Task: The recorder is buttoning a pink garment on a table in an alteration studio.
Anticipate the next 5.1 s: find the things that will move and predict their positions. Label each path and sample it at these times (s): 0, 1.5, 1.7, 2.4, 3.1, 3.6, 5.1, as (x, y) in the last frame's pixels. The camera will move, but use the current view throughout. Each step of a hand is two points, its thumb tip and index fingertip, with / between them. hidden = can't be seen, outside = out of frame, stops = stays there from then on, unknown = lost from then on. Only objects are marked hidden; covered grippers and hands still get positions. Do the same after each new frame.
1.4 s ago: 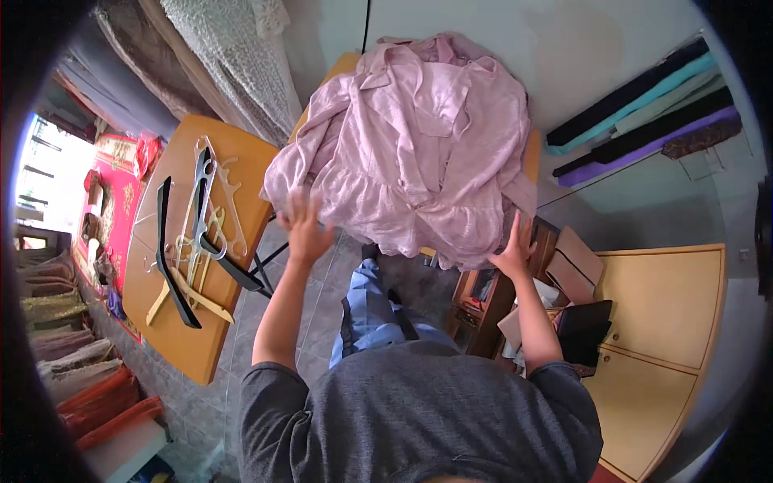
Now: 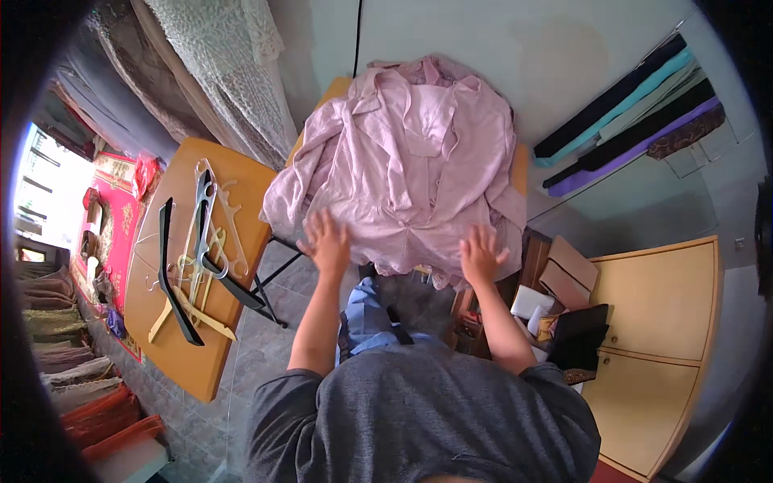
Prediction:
left hand: (344, 226)/(323, 210) (394, 229)/(392, 224) (393, 229)/(392, 224) (399, 228)/(401, 223) (403, 228)/(404, 222) (405, 228)/(403, 221) (402, 230)/(401, 228)
right hand: (464, 242)/(471, 226) (412, 229)/(416, 221) (412, 233)/(415, 228) (411, 225)/(415, 218) stops

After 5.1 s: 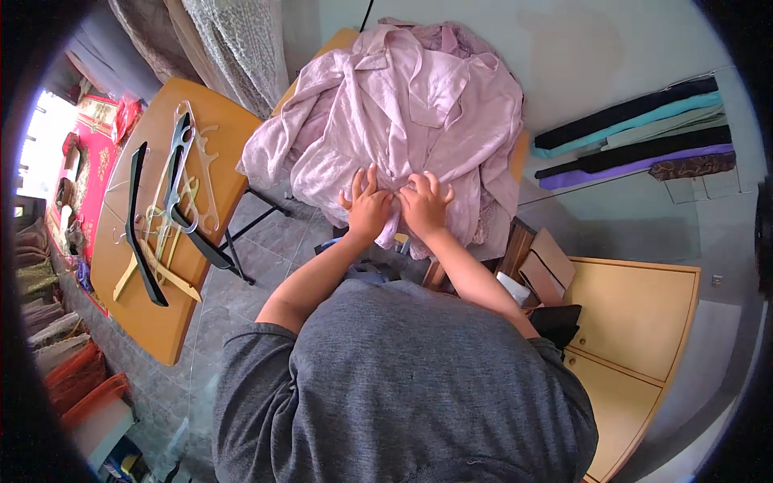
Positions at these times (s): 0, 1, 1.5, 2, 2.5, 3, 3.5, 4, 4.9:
left hand: (389, 200)/(388, 197) (391, 199)/(391, 194) (395, 197)/(392, 196) (398, 196)/(395, 195) (391, 197)/(392, 194) (387, 200)/(389, 204) (388, 201)/(392, 208) (385, 205)/(383, 199) (381, 184)/(380, 178)

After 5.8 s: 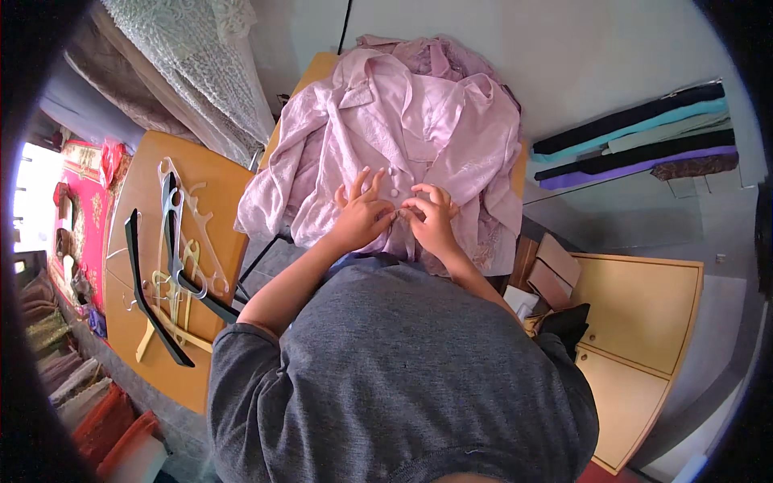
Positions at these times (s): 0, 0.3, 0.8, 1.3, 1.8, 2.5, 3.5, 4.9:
left hand: (390, 220)/(389, 213) (392, 224)/(388, 219) (393, 227)/(388, 220) (391, 219)/(387, 211) (386, 217)/(386, 212) (387, 227)/(384, 218) (384, 231)/(381, 224) (392, 201)/(386, 193)
right hand: (402, 214)/(405, 208) (402, 217)/(404, 210) (402, 219)/(404, 214) (395, 219)/(400, 213) (397, 218)/(399, 212) (401, 226)/(401, 222) (395, 228)/(395, 221) (404, 193)/(405, 188)

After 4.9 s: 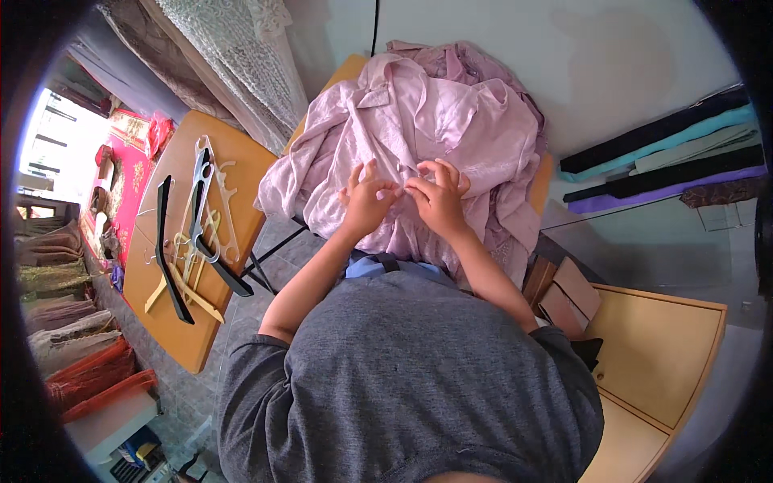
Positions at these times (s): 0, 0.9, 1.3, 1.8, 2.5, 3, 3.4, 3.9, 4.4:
right hand: (410, 190)/(410, 185) (409, 190)/(412, 185) (411, 193)/(417, 189) (408, 199)/(413, 192) (398, 201)/(401, 197) stops

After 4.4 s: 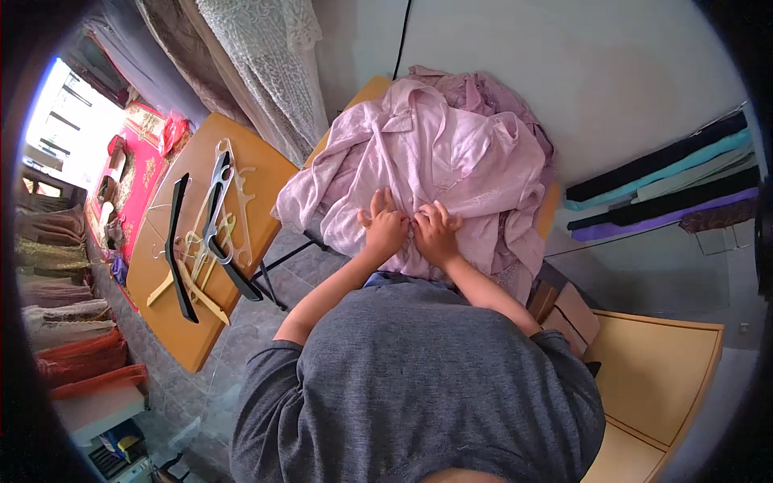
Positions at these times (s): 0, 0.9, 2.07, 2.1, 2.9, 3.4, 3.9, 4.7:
light pink satin blouse: (419, 180) (422, 180) (429, 170) stops
left hand: (403, 224)/(402, 220) (413, 226)/(411, 219) (426, 200)/(423, 194) (426, 199)/(424, 193) (424, 205)/(425, 199) stops
right hand: (414, 224)/(416, 218) (422, 220)/(425, 217) (438, 200)/(438, 196) (435, 197)/(435, 193) (436, 202)/(440, 196) (434, 212)/(436, 205) (433, 210)/(438, 205) (427, 210)/(432, 203)

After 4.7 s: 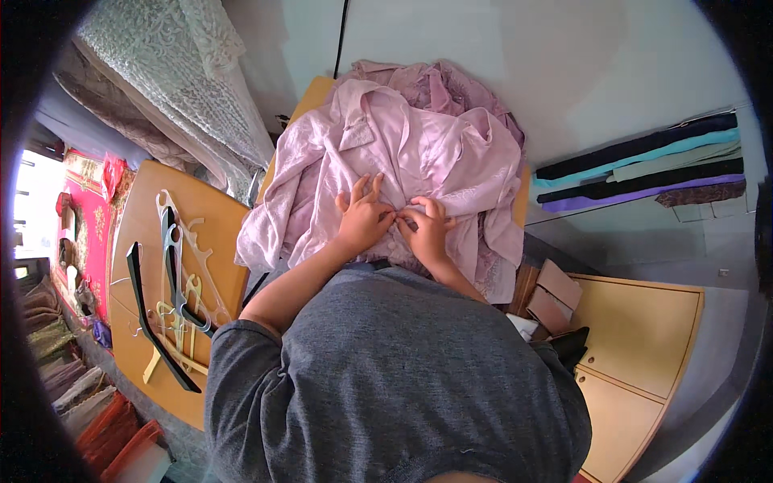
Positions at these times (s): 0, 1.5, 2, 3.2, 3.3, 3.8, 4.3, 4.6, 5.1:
left hand: (391, 218)/(390, 214) (392, 215)/(394, 212) (397, 214)/(397, 207) (394, 219)/(396, 212) (394, 219)/(396, 212) (392, 220)/(392, 215) (395, 221)/(395, 214) (396, 222)/(395, 215) (391, 195)/(397, 170)
right hand: (400, 223)/(404, 216) (409, 220)/(409, 213) (408, 214)/(410, 209) (408, 219)/(408, 214) (409, 220)/(409, 215) (404, 223)/(406, 215) (408, 219)/(410, 211) (409, 216)/(413, 210) (413, 217)/(418, 207)

